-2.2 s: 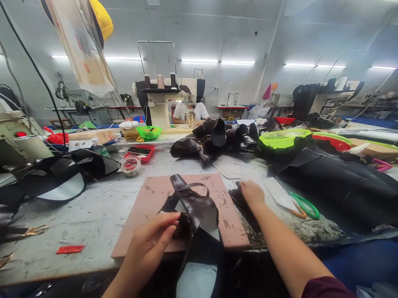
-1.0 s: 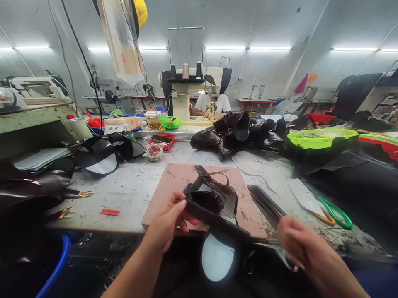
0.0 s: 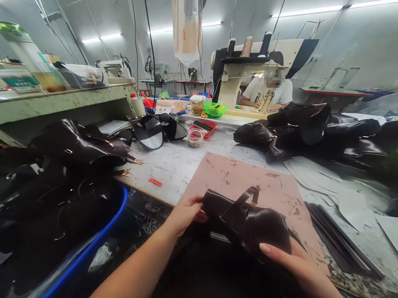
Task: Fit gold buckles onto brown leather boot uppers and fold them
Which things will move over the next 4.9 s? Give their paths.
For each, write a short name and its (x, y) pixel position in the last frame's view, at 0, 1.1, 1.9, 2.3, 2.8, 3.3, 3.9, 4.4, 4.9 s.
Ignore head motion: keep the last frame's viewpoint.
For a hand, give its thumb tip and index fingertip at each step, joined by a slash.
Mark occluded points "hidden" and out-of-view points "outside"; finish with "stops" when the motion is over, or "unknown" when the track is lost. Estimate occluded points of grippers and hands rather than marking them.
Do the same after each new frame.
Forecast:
brown leather boot upper with gold buckles: (252, 225) (258, 227) (263, 222) (264, 218) (255, 167) (270, 208) (298, 217) (306, 219) (305, 219)
left hand: (204, 206)/(211, 201) (219, 203)/(219, 202) (257, 229)/(251, 221) (268, 241)/(261, 221) (255, 196)/(249, 185) (232, 226)/(233, 225) (270, 222)/(265, 207) (275, 224)/(270, 211) (264, 221)/(270, 207)
right hand: (261, 238)/(251, 231) (264, 242)/(258, 234) (272, 248)/(260, 225) (271, 245)/(267, 247) (357, 233)/(317, 205) (308, 216)/(294, 211) (378, 238)/(324, 230) (299, 242)/(287, 235) (291, 236)/(285, 223)

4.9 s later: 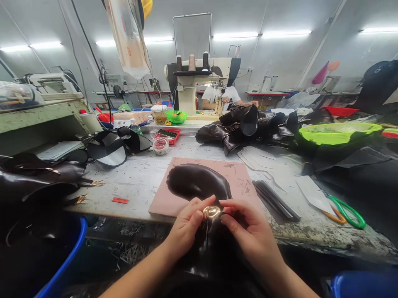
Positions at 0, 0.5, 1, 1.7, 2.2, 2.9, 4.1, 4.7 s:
brown leather boot upper with gold buckles: (208, 199) (194, 196) (199, 216) (204, 214) (206, 213) (208, 213) (213, 214) (212, 211)
left hand: (205, 210)/(214, 197) (208, 233)/(208, 220) (214, 278)/(227, 278) (221, 265)/(224, 262) (221, 269)/(221, 271) (228, 264)/(224, 258) (238, 249)/(234, 259) (242, 266)/(235, 251)
right hand: (223, 215)/(219, 207) (210, 226)/(201, 229) outside (238, 234)/(226, 232) (228, 245)/(218, 251) (251, 267)/(246, 265) (244, 260)/(251, 268) (241, 259)/(248, 260)

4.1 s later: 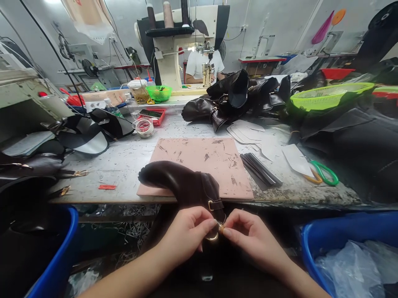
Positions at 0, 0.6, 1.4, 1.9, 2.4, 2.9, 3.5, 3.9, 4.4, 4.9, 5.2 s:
left hand: (217, 220)/(213, 229) (219, 233)/(215, 222) (212, 235)/(210, 227) (210, 238)/(203, 232) (202, 229)/(204, 234) (201, 222)/(198, 230) (203, 217)/(200, 216) (204, 227)/(202, 213) (201, 236)/(203, 225) (203, 232)/(198, 228) (202, 227)/(202, 230)
right hand: (220, 229)/(228, 233) (219, 228)/(226, 228) (227, 227)/(222, 232) (215, 228)/(206, 230) (209, 228)/(207, 236) (209, 237)/(207, 233) (211, 229)/(209, 229) (209, 221)/(208, 219) (206, 220)/(209, 228) (209, 218)/(214, 224) (210, 221)/(214, 227)

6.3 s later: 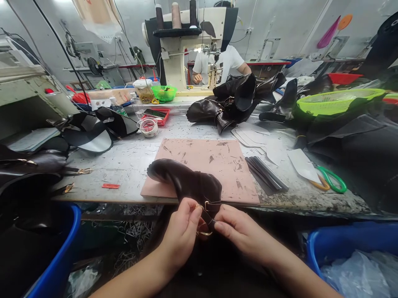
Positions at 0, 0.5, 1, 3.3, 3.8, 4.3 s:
brown leather boot upper with gold buckles: (195, 187) (195, 186) (195, 186) (210, 153) stops
black boot lining: hidden hidden hidden (385, 134) (395, 137) (316, 145)
right hand: (213, 220)/(217, 235) (218, 229)/(220, 233) (217, 234)/(213, 234) (274, 162)/(274, 151) outside (291, 180)/(294, 177)

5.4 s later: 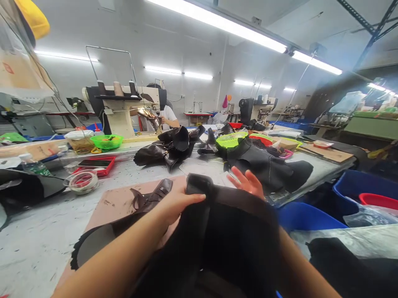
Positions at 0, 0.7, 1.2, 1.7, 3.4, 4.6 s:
brown leather boot upper with gold buckles: (134, 215) (134, 215) (134, 215) (141, 221) (153, 224) (105, 231)
black boot lining: (215, 240) (201, 236) (197, 229) (227, 207) (159, 259) (95, 188)
left hand: (209, 196)/(206, 188) (205, 200)/(205, 190) (201, 219)/(201, 205) (123, 223)/(136, 204) (175, 214)/(175, 214) (131, 211)/(138, 213)
right hand: (230, 193)/(221, 191) (207, 187)/(212, 182) (210, 190)/(212, 185) (243, 181)/(246, 174) (166, 218)/(163, 210) (166, 225)/(158, 217)

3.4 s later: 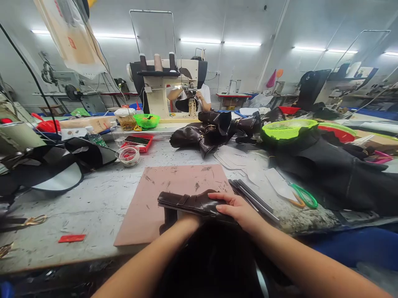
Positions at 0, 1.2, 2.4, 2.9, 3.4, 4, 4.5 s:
brown leather boot upper with gold buckles: (202, 214) (187, 229) (190, 244) (191, 244) (194, 250) (199, 262) (193, 262)
black boot lining: (208, 252) (181, 164) (195, 187) (197, 188) (200, 192) (204, 193) (196, 187)
left hand: (215, 202)/(213, 201) (186, 199)/(191, 202) (190, 257)/(197, 262) (194, 265)/(190, 256) (193, 225)/(182, 219) (177, 216)/(174, 221) (193, 235)/(188, 221)
right hand: (212, 209)/(206, 197) (234, 231)/(226, 220) (209, 249)/(212, 245) (212, 251)/(216, 256) (216, 241)/(226, 244) (222, 241)/(236, 246) (214, 230)/(223, 236)

